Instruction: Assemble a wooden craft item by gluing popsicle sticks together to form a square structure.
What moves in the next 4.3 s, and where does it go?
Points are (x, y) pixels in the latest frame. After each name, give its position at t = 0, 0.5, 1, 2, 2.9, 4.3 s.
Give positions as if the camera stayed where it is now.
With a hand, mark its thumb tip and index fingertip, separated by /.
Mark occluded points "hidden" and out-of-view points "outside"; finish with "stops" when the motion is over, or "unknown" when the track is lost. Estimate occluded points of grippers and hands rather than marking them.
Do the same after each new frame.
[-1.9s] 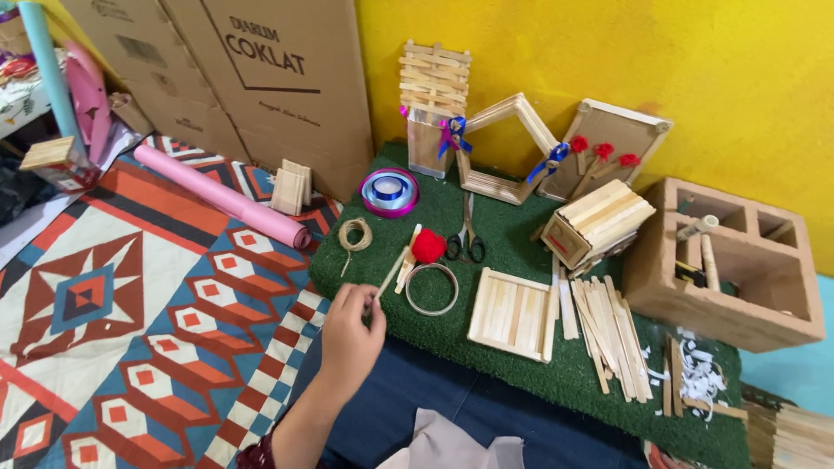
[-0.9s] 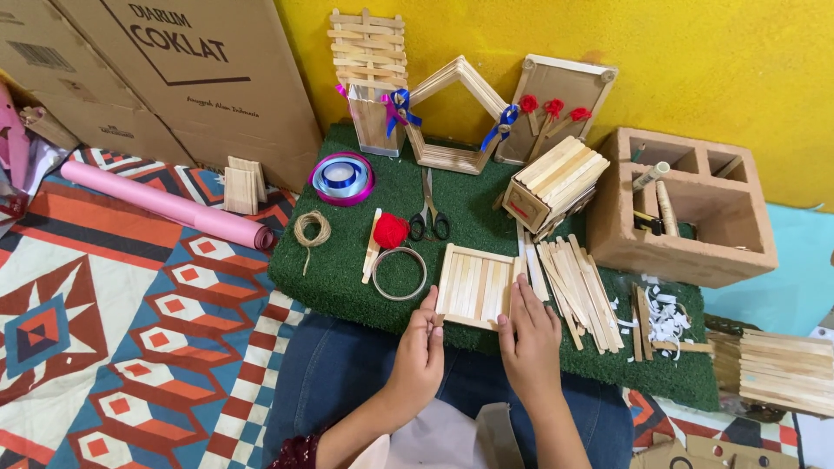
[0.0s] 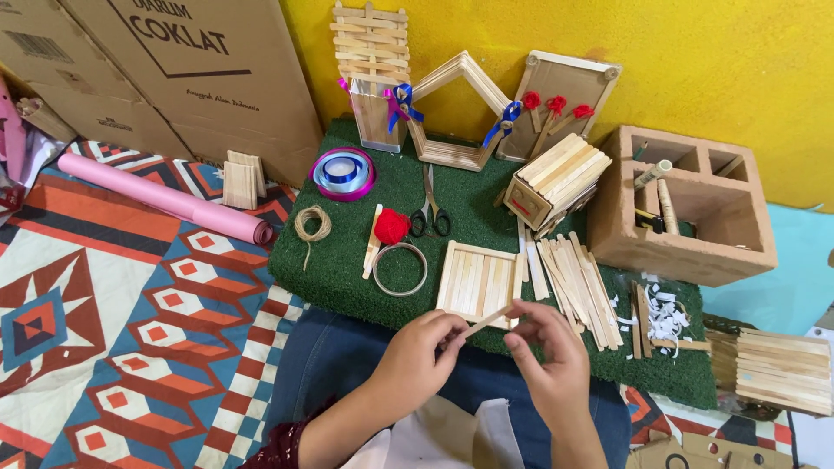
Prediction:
wooden popsicle stick: (485, 322) (483, 357) (498, 357) (490, 360) (487, 353) hidden
left hand: (461, 338)/(468, 336) (496, 375)/(492, 357) (487, 379)/(513, 360) (491, 366)/(478, 385) (485, 360)/(472, 381) (479, 366)/(471, 375)
right hand: (511, 332)/(514, 306) (516, 352)/(515, 340) (532, 348)/(521, 343) (506, 356)/(506, 347) (500, 348)/(503, 345) (494, 345)/(496, 346)

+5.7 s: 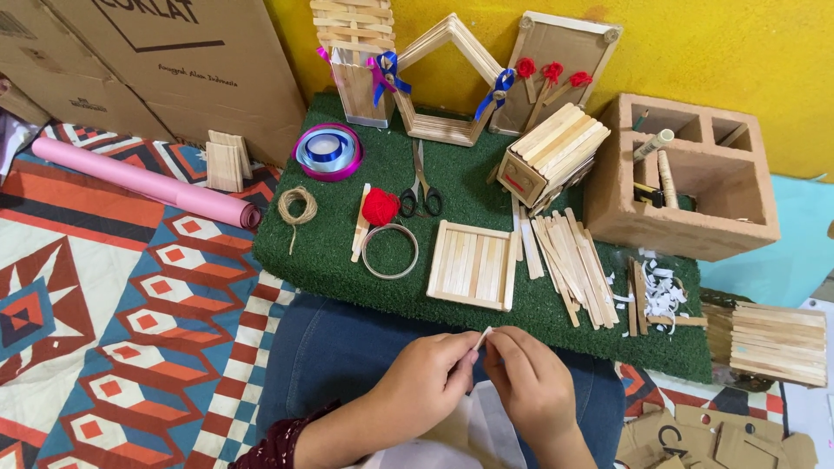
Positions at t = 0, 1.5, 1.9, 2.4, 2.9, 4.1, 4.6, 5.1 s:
wooden popsicle stick: (478, 344) hidden (477, 345) hidden hidden (479, 352) (484, 358) (442, 336)
left hand: (474, 355)/(470, 371) (471, 361)/(462, 373) (473, 352)/(466, 373) (474, 364)/(470, 375) (474, 364)/(472, 372) (471, 363)/(466, 377) (475, 369)/(473, 377) (445, 315)/(459, 314)
right hand: (490, 346)/(492, 336) (490, 344)/(488, 338) (493, 345)/(494, 339) (492, 346)/(493, 345) (488, 348)/(494, 343) (490, 351)/(497, 346) (507, 350)/(506, 353) (659, 304)/(657, 306)

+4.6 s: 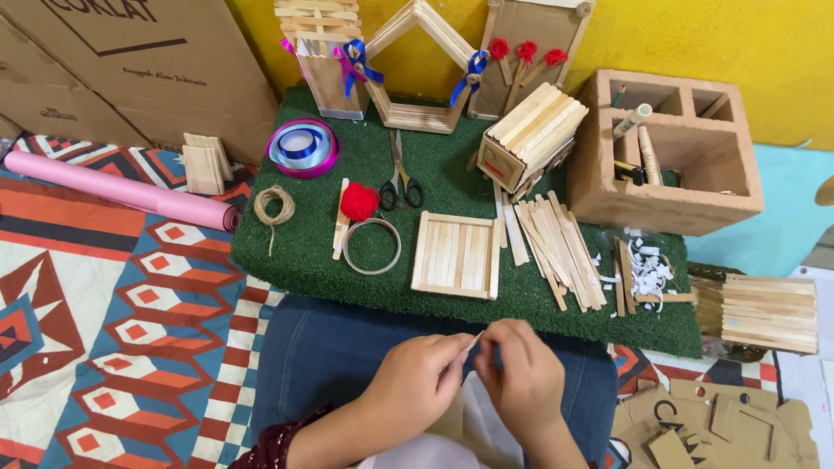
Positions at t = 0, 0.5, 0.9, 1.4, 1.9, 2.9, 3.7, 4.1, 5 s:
wooden popsicle stick: (469, 347) (427, 327) (450, 313) (439, 296) (443, 306) (438, 310) (441, 330) (419, 305) (461, 231)
left hand: (461, 358)/(459, 366) (430, 306)/(444, 303) (440, 294)/(446, 288) (461, 310)/(467, 304) (461, 316)/(465, 310) (459, 316)/(462, 310) (462, 321)/(465, 324) (442, 309)/(454, 307) (427, 255)/(444, 234)
right hand: (492, 337)/(491, 340) (645, 280)/(644, 283) (521, 327)/(518, 311) (482, 323)/(479, 320) (469, 326)/(474, 324) (472, 326)/(471, 320) (476, 320)/(479, 321) (597, 304)/(591, 300) (512, 282)/(512, 257)

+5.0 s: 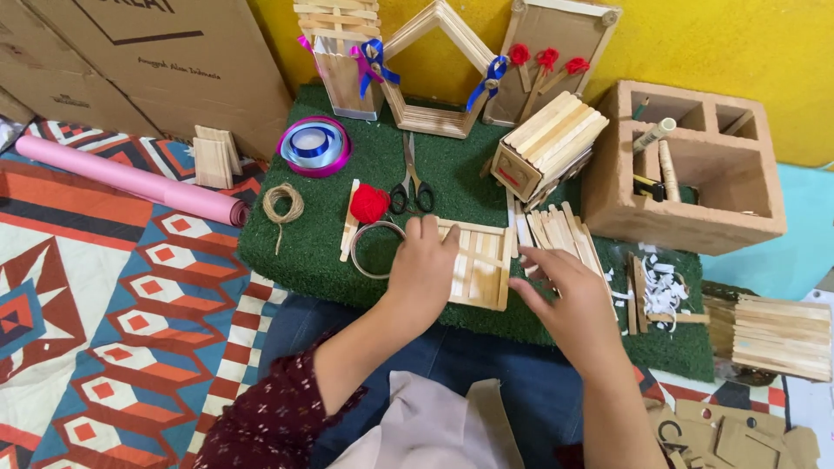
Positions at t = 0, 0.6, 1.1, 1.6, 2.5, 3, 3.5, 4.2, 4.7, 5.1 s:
wooden popsicle stick: (469, 228) (475, 243) (468, 242) (469, 243) (472, 243) (472, 242) (465, 247) (467, 241) stops
square popsicle stick tray: (469, 264) (463, 278) (462, 283) (462, 283) (463, 281) (464, 281) (456, 288) (461, 281) (463, 269) (464, 277)
left hand: (434, 250)/(452, 230) (447, 237)/(465, 219) (436, 249)/(440, 227) (435, 243)/(440, 233) (435, 239)/(441, 235) (435, 239)/(442, 235) (417, 246)/(433, 232) (435, 250)/(433, 234) (435, 224)/(435, 216) (432, 231)/(437, 227)
right hand: (518, 280)/(520, 255) (504, 259)/(505, 250) (507, 251)/(506, 245) (508, 252)/(506, 245) (517, 252)/(511, 246) (517, 250)/(510, 244) (514, 258)/(505, 248) (508, 257)/(503, 250) (507, 247)/(506, 240) (509, 249)/(507, 243)

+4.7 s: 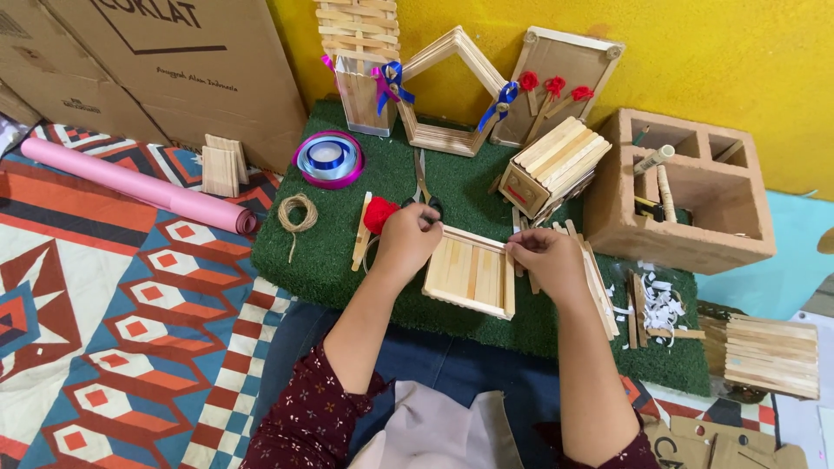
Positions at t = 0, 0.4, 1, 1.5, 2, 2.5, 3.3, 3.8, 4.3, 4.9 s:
wooden popsicle stick: (362, 231) (362, 231) (362, 231) (362, 231) (362, 231) (362, 231) (362, 231) (362, 231) (358, 221) (379, 245)
left hand: (441, 230)/(441, 223) (439, 237)/(443, 233) (439, 237)/(442, 236) (435, 235)/(440, 233) (431, 259)/(442, 240) (435, 256)/(436, 237) (434, 253)/(434, 232) (373, 227)/(374, 218) (349, 236)/(351, 237) (377, 288)/(377, 274)
right hand: (510, 253)/(509, 246) (512, 255)/(510, 250) (513, 252)/(511, 249) (513, 254)/(507, 249) (532, 280)/(509, 261) (515, 269)/(511, 258) (519, 274)/(510, 256) (550, 293)/(545, 277) (564, 328)/(554, 317) (540, 358)/(531, 344)

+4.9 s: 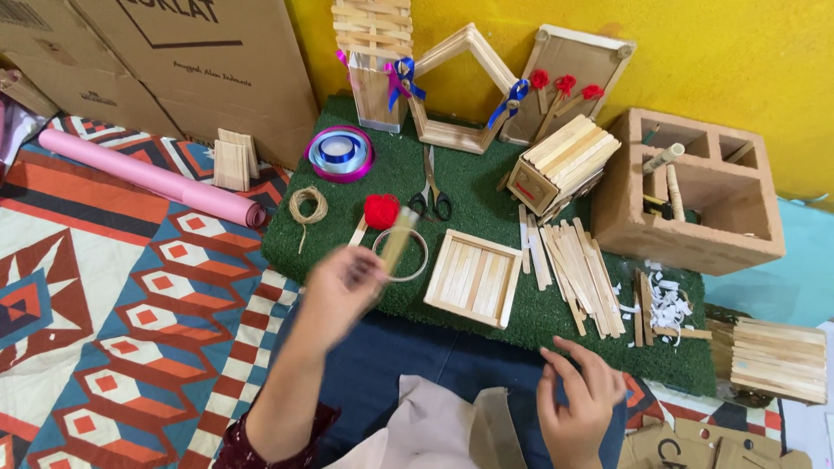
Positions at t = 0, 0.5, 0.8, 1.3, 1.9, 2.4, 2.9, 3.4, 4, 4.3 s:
wooden popsicle stick: (395, 248) (482, 393) (488, 385) (471, 402) (467, 374) (476, 363) (478, 342) (472, 335) (489, 332) (491, 332)
left hand: (388, 289)/(388, 275) (482, 407)/(480, 401) (484, 399)/(492, 387) (486, 386)/(492, 365) (472, 359)/(473, 341) (476, 346)/(464, 326) (485, 353)/(475, 337) (480, 350)/(470, 349) (488, 366)/(488, 366) (487, 365)/(488, 365)
right hand: (551, 364)/(542, 350) (495, 385)/(496, 375) (505, 378)/(500, 373) (515, 379)/(509, 375) (679, 319)/(670, 311) (508, 392)/(511, 365) (486, 388)/(492, 381) (490, 390)/(493, 384) (491, 389)/(487, 382) (490, 388)/(485, 384)

